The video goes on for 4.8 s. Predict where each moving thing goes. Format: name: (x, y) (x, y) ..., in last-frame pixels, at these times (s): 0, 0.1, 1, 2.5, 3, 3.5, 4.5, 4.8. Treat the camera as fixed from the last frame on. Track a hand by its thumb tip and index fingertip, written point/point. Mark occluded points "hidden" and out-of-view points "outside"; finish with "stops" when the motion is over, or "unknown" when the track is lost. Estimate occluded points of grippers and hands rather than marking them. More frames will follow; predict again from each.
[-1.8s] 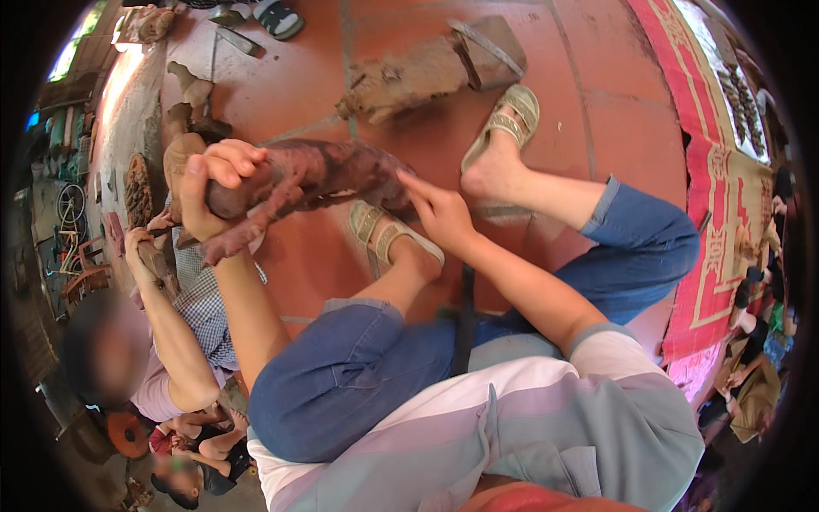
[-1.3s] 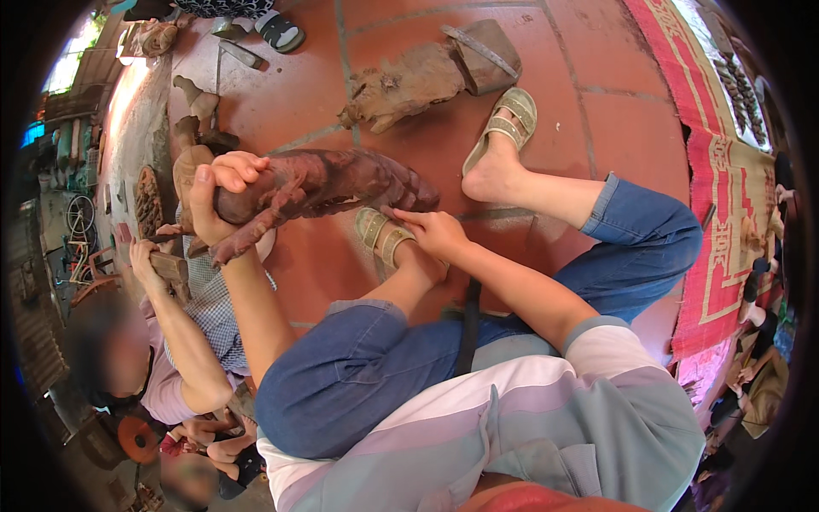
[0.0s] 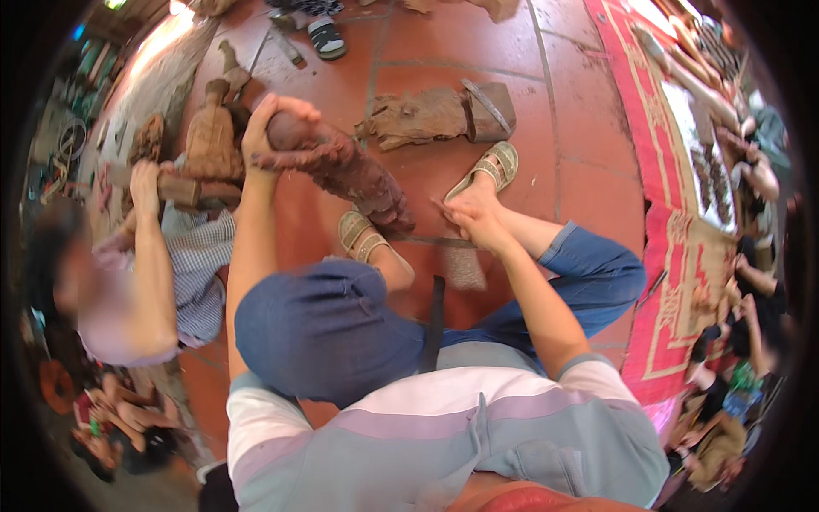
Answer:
dark reddish-brown carved wooden statue: (343, 169) (339, 171) (341, 193) (353, 197) (356, 189) (375, 204) (350, 194) (352, 190)
thin brown sanding stick: (443, 209) (458, 230) (432, 268) (449, 207) (445, 217) (450, 214) (362, 170) (362, 175)
left hand: (265, 96)/(298, 111) (255, 106)/(300, 98) (202, 293)/(209, 266) (304, 176)/(266, 126) (296, 136)/(281, 115) (306, 165)/(307, 157) (301, 143)/(305, 128) (297, 150)/(298, 124)
right hand: (455, 215)/(448, 207) (475, 237)/(465, 228) (442, 277)/(434, 266) (454, 225)/(447, 209) (448, 233)/(446, 218) (452, 232)/(451, 208) (378, 183)/(377, 169) (390, 175)/(385, 167)

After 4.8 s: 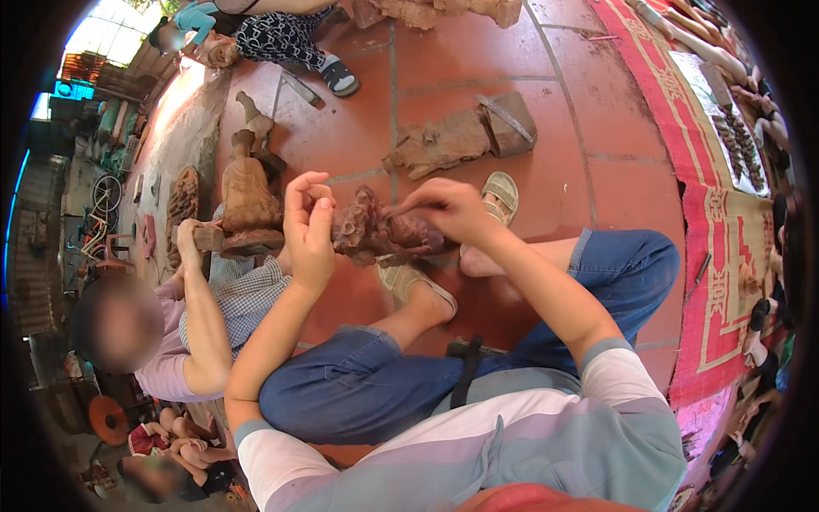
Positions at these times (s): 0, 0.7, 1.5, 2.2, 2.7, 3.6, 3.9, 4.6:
dark reddish-brown carved wooden statue: (384, 230) (375, 230) (372, 229) (383, 248) (377, 255) (379, 236) (377, 231) (388, 230)
thin brown sanding stick: (394, 210) (368, 167) (364, 178) (408, 227) (349, 216) (380, 198) (349, 183) (384, 169)
left hand: (326, 199)/(322, 175) (322, 200)/(318, 168) (321, 199)/(317, 176) (319, 217)/(322, 188) (321, 219)/(324, 189) (312, 190)/(316, 163) (322, 182)/(329, 158) (317, 183)/(324, 158)
right hand: (421, 207)/(415, 199) (393, 187)/(392, 175) (402, 198)/(401, 192) (422, 237)/(417, 226) (393, 230)/(386, 220) (402, 205)/(401, 195) (382, 193)/(378, 182) (410, 192)/(407, 179)

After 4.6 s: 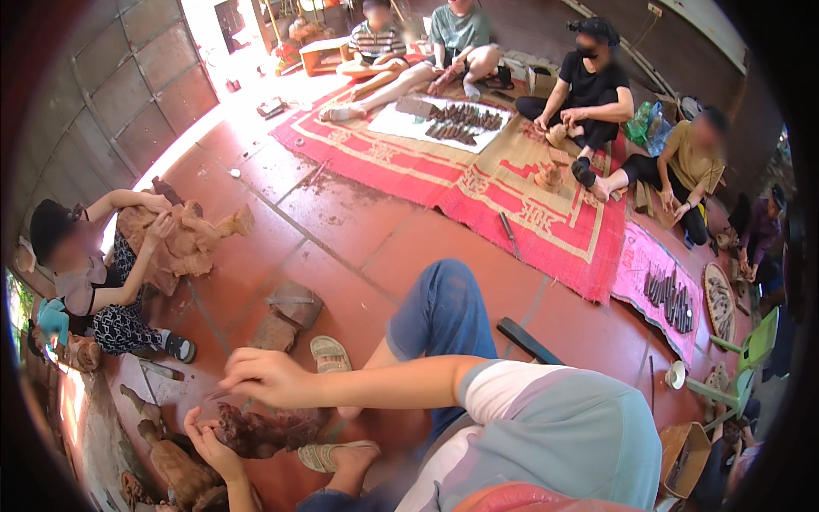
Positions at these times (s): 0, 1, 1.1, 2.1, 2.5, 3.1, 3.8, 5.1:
thin brown sanding stick: (220, 390) (243, 389) (200, 407) (250, 401) (256, 393) (207, 416) (205, 404) (259, 387)
right hand: (242, 394)/(235, 388) (252, 389)/(248, 385) (230, 401)/(221, 395) (252, 397)/(248, 394) (263, 395)/(255, 390) (235, 402)/(225, 398) (229, 392)/(220, 387) (270, 388)/(261, 382)

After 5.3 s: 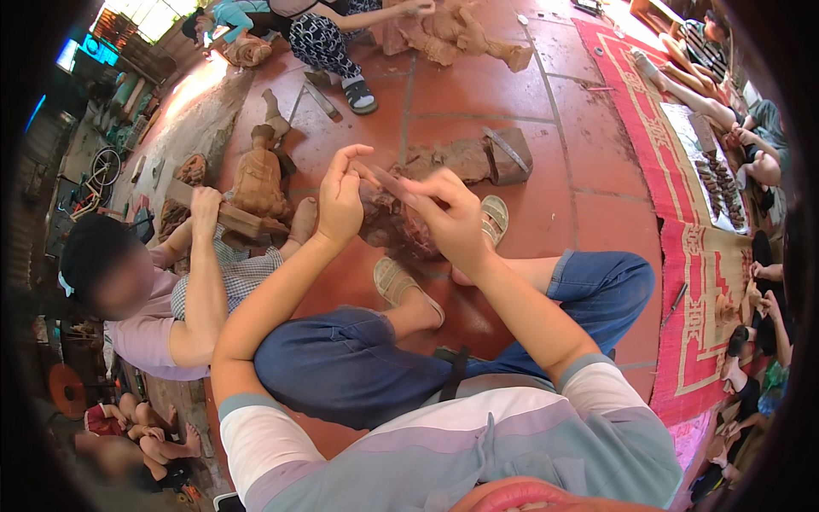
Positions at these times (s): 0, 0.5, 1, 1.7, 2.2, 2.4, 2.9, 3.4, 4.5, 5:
thin brown sanding stick: (385, 179) (413, 215) (503, 239) (479, 253) (459, 267) (463, 266) (489, 246) (451, 178) (402, 190) (486, 239)
left hand: (354, 174)/(371, 151) (352, 175)/(367, 155) (347, 171)/(359, 146) (341, 325)/(346, 322) (314, 322)/(327, 323) (301, 239)/(296, 201) (400, 211)/(403, 169) (405, 226)/(398, 145) (385, 208)/(363, 129) (355, 197)/(371, 184)
right hand: (415, 202)/(413, 186) (432, 224)/(431, 218) (513, 245)/(508, 240) (486, 258)/(480, 252) (469, 279)/(464, 270) (471, 270)/(465, 262) (491, 255)/(489, 249) (461, 197)/(456, 181) (428, 206)/(415, 190) (495, 244)/(488, 236)

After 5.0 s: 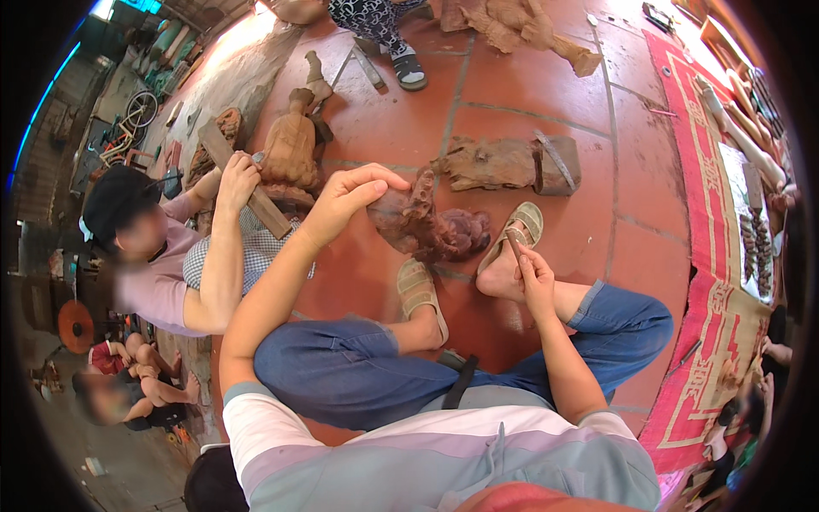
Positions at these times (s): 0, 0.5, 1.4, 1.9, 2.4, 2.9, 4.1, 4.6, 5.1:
dark reddish-brown carved wooden statue: (429, 227) (429, 229) (424, 234) (465, 247) (490, 248) (491, 247) (490, 240) (493, 239) (474, 234)
thin brown sanding stick: (516, 250) (514, 247) (532, 303) (537, 301) (526, 253) (542, 259) (545, 239) (550, 236) (483, 203)
left hand: (383, 196)/(402, 181) (407, 188)/(419, 188) (402, 218)/(423, 176) (467, 224)/(459, 183) (486, 228)/(476, 188) (489, 221)/(473, 184) (493, 126)/(506, 133) (467, 128)/(494, 147) (467, 137)/(495, 148)
right hand: (524, 258)/(519, 246) (522, 256)/(516, 245) (541, 301)/(532, 283) (542, 310)/(541, 285) (531, 280)/(530, 252) (540, 282)/(543, 258) (543, 251)/(548, 233) (550, 254)/(551, 238) (492, 236)/(497, 215)

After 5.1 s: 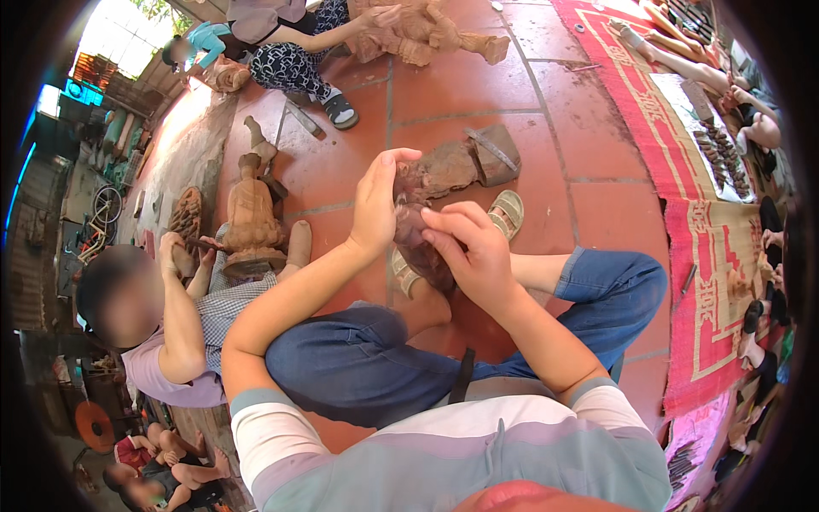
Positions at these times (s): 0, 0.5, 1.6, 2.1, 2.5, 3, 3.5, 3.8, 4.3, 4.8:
thin brown sanding stick: (416, 209) (415, 210) (457, 222) (422, 219) (421, 217) (431, 249) (458, 235) (402, 184) (397, 188) (419, 204)
left hand: (386, 155)/(417, 157) (378, 151)/(413, 162) (376, 141)/(407, 170) (371, 141)/(405, 173) (376, 140)/(402, 169) (375, 135)/(404, 165) (378, 134)/(403, 161) stops
right hand: (434, 236)/(432, 215) (440, 233)/(436, 217) (475, 238)/(477, 229) (435, 236)/(434, 229) (444, 234)/(442, 225) (447, 255)/(447, 246) (468, 245)/(469, 236) (429, 207)/(426, 198) (424, 213)/(422, 200) (429, 218)/(429, 206)

